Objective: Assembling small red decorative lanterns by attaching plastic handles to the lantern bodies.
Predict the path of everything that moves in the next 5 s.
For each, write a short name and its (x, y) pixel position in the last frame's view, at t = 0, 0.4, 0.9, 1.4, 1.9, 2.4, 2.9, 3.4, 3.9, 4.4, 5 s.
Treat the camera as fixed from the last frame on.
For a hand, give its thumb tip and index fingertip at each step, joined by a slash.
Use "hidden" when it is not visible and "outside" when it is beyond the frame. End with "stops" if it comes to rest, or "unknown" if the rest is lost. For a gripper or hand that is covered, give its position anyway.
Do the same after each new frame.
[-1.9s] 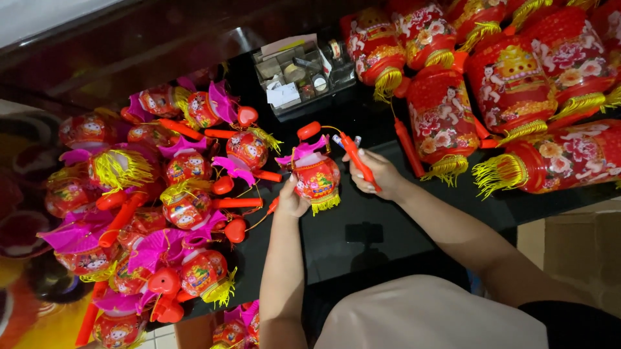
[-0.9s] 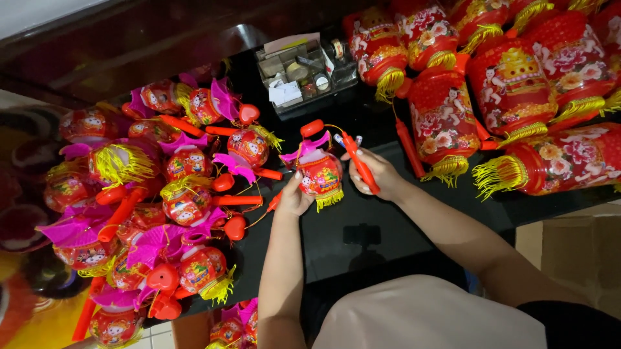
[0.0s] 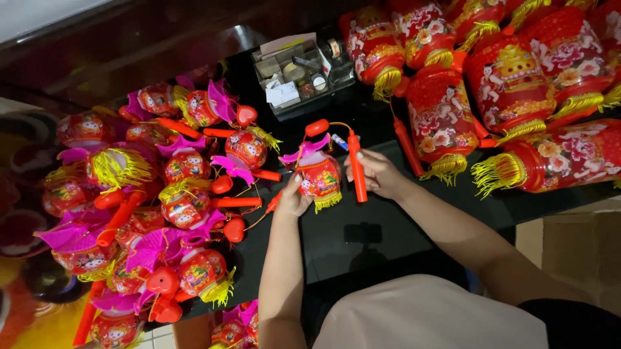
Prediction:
small round red lantern with pink top and yellow tassel: (317, 177) (317, 174) (319, 175) (319, 173) (319, 172) (319, 171) (322, 168) (338, 187) (356, 224) (329, 211) (287, 210)
left hand: (301, 174)/(314, 162) (303, 177)/(307, 157) (304, 178)/(313, 159) (298, 176)/(310, 158) (301, 175)/(310, 156) (302, 175)/(311, 156) (305, 167)/(309, 150) (322, 177)/(321, 156) (329, 214)/(340, 211) (322, 195)/(295, 171) (365, 200)/(357, 183)
right hand: (356, 153)/(345, 158) (362, 152)/(350, 156) (360, 150)/(347, 159) (360, 148)/(347, 155) (359, 146)/(346, 157) (362, 144)/(352, 156) (362, 145)/(352, 160) (354, 164)/(348, 159) (371, 195)/(360, 192) (364, 158)/(355, 140) (358, 171)/(345, 152)

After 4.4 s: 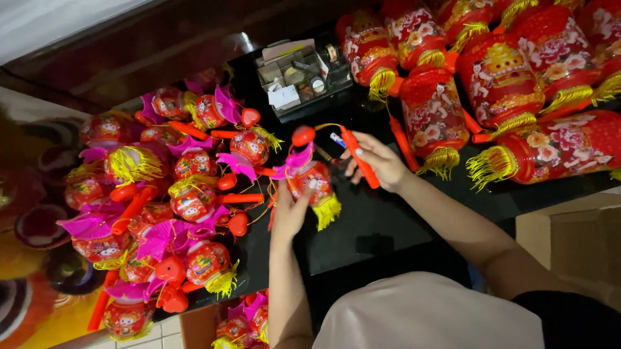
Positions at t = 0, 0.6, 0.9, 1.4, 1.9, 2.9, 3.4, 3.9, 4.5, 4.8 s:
small round red lantern with pink top and yellow tassel: (310, 182) (276, 194) stops
red plastic tube handle: (360, 159) (350, 159) (353, 155) (344, 155) (343, 156) (341, 154) (340, 157) (335, 161) (327, 151) (322, 158)
left hand: (317, 186)/(293, 165) (355, 187)/(349, 174) (335, 141)/(335, 130) (325, 146)/(327, 144) (317, 147)/(319, 142) (313, 146)/(314, 143) (310, 146)/(312, 148) (310, 146)/(313, 148) (319, 147)/(318, 157) (314, 146)/(311, 155)
right hand: (356, 151)/(349, 135) (352, 164)/(341, 146) (357, 158)/(348, 145) (348, 163)/(344, 149) (348, 162)/(350, 163) (350, 156)/(354, 161) (348, 165)/(347, 154) (340, 163)/(339, 169) (342, 169)/(335, 161) (337, 151)/(341, 121)

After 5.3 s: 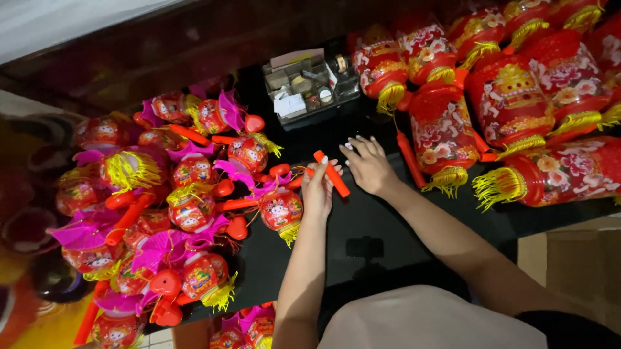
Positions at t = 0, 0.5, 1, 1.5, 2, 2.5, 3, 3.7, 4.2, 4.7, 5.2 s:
red plastic tube handle: (332, 174) (334, 175) (335, 175) (338, 180) (343, 185) (350, 188) stops
blue and white battery: (348, 151) (352, 149) (345, 151) (356, 145) (359, 161) (362, 154) (361, 160) hidden hidden hidden hidden
blue and white battery: hidden hidden hidden hidden hidden hidden hidden (385, 164) (370, 148) (364, 155) (364, 155)
left hand: (326, 160)/(322, 169) (329, 161)/(324, 168) (332, 161)/(327, 168) (338, 165)/(331, 171) (350, 174)/(336, 176) (358, 181)/(340, 180) (360, 182)/(342, 181) (353, 172)/(336, 176) (354, 172)/(338, 177) (355, 173)/(339, 177) (358, 176)/(341, 180)
right hand: (348, 162)/(340, 148) (349, 161)/(351, 141) (346, 157)/(345, 149) (361, 149)/(353, 138) (362, 159)/(352, 147) (366, 149)/(371, 138) (363, 153)/(366, 143) (397, 131)/(371, 138) (368, 147)/(369, 133) (363, 152)/(368, 140) (365, 151)/(369, 140)

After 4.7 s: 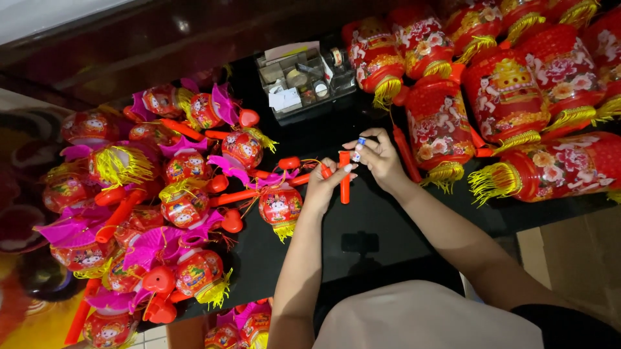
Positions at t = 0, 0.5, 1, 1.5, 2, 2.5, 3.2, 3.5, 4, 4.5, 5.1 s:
blue and white battery: (359, 149) (360, 149) (360, 149) (362, 146) (356, 148) (372, 143) (359, 147) stops
left hand: (351, 167)/(334, 171) (353, 170)/(336, 174) (353, 169)/(336, 174) (354, 171)/(338, 174) (351, 173)/(337, 174) (361, 172)/(347, 172) (353, 173)/(340, 174) stops
right hand: (358, 146)/(363, 133) (360, 144)/(364, 134) (358, 145)/(363, 133) (364, 140)/(366, 130) (357, 147)/(360, 133) (373, 140)/(376, 130) (356, 145)/(359, 136) (358, 145)/(361, 136) (351, 151)/(355, 140) stops

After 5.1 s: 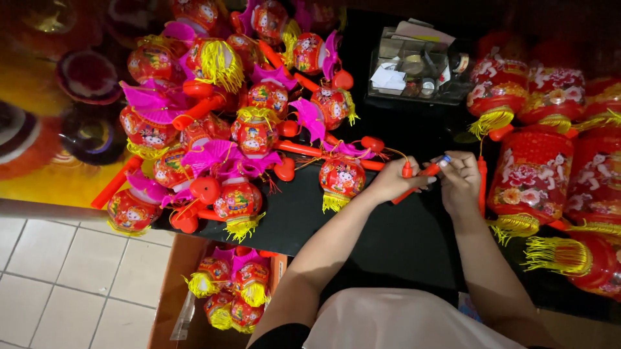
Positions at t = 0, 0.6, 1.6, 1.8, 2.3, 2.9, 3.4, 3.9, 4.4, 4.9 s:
right hand: (442, 160)/(450, 154) (442, 160)/(446, 157) (436, 161)/(439, 161) (434, 162)/(438, 157) (435, 161)/(438, 159) (433, 160)/(437, 158) (433, 161)/(435, 163) (434, 162)/(436, 166) (432, 160)/(435, 158) (441, 158)/(444, 149)

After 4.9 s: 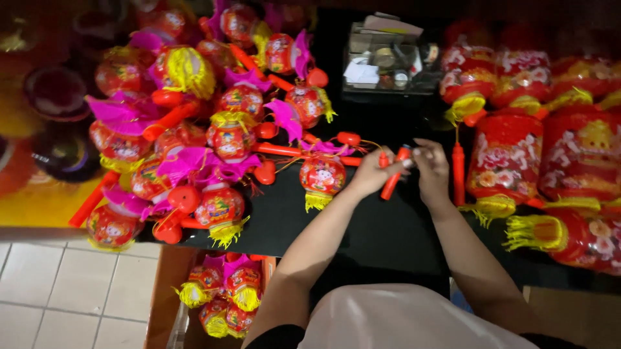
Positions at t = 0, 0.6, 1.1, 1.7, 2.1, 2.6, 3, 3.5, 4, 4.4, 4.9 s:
red plastic tube handle: (395, 174) (405, 139) (408, 143) (414, 150) (416, 152) (413, 150) (419, 152) stops
left hand: (409, 165)/(396, 166) (408, 128)/(401, 139) (390, 122)/(405, 121) (382, 120)/(391, 127) (394, 126)/(400, 119) (401, 131)/(404, 124) (407, 136)/(403, 125) (404, 137)/(402, 126) (412, 140)/(410, 126) (411, 140)/(407, 129) (417, 143)/(415, 129)
right hand: (419, 149)/(421, 140) (410, 156)/(410, 140) (413, 156)/(412, 138) (423, 161)/(422, 148) (421, 159)/(425, 152) (422, 160)/(416, 163) (417, 163)/(420, 155) (420, 156)/(420, 151) stops

